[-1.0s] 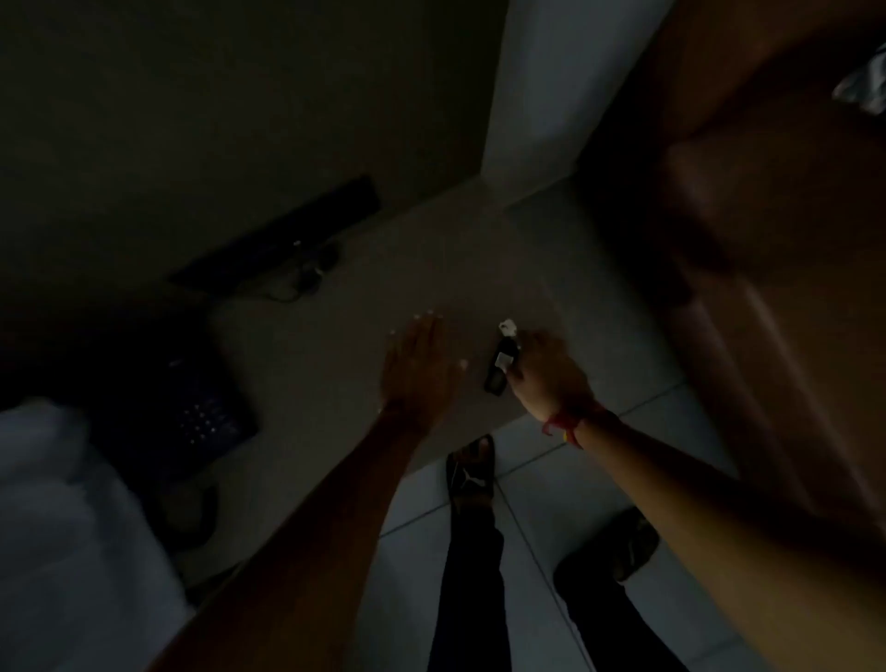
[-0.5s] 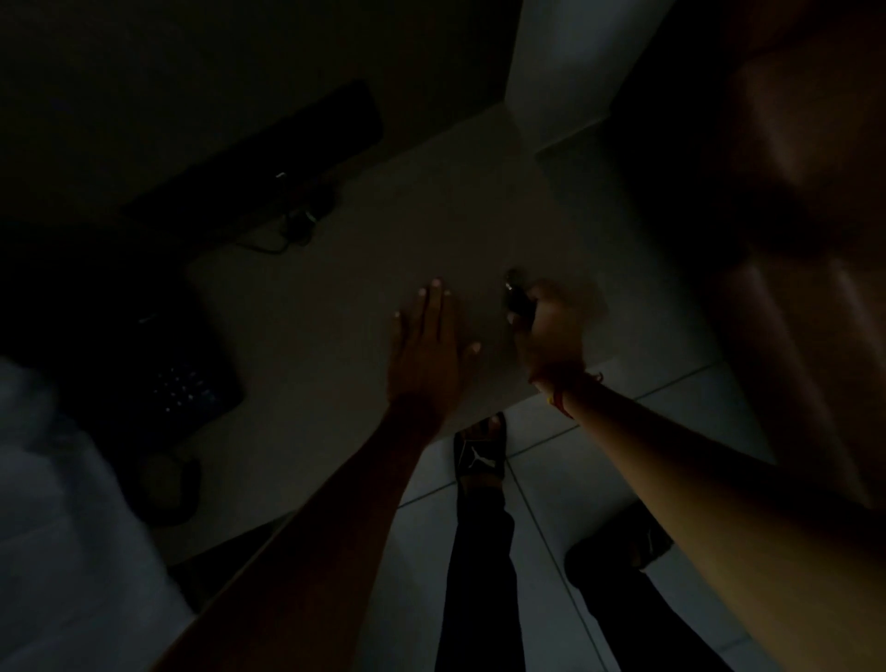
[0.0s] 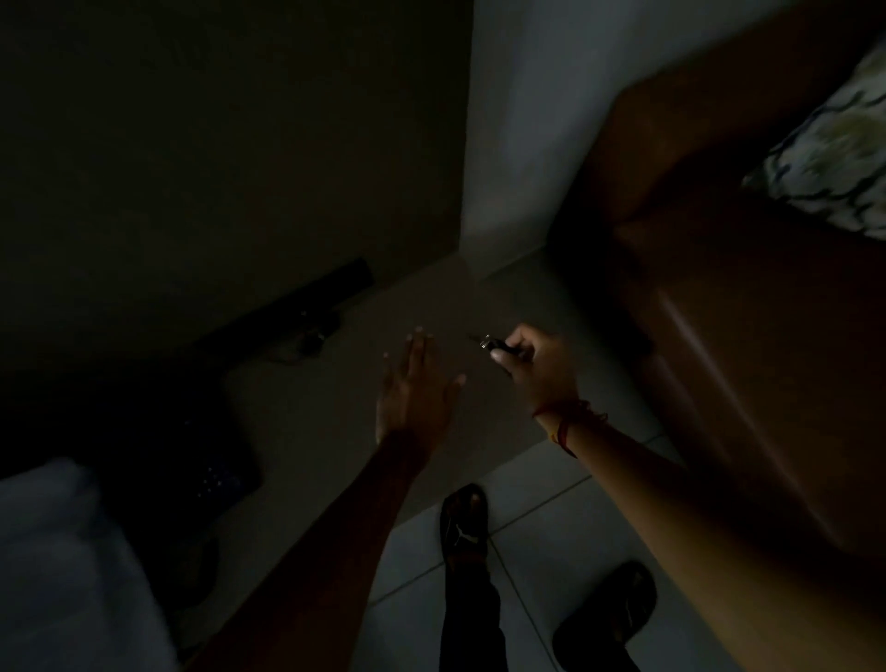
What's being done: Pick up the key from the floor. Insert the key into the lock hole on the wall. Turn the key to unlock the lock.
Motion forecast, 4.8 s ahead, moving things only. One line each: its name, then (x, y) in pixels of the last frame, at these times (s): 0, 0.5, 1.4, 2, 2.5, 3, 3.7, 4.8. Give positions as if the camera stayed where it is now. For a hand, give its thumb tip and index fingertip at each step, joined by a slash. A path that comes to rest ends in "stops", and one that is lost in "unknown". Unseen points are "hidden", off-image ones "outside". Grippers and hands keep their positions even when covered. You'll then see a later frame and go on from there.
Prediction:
key with black keychain tag: (500, 348) outside hidden hidden hidden hidden hidden hidden
left hand: (456, 376)/(423, 336) outside unknown
right hand: (495, 355)/(505, 356) outside unknown

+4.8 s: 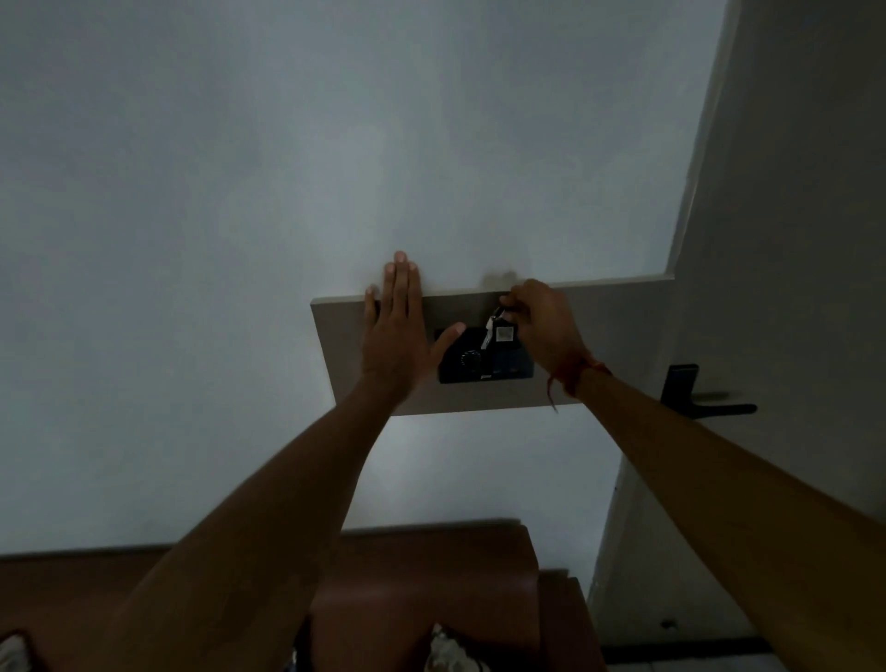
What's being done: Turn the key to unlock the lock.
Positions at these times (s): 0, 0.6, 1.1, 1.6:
right hand: (512, 314)/(508, 315) (497, 319)/(501, 319) (491, 333)/(488, 322) (509, 321)/(501, 312)

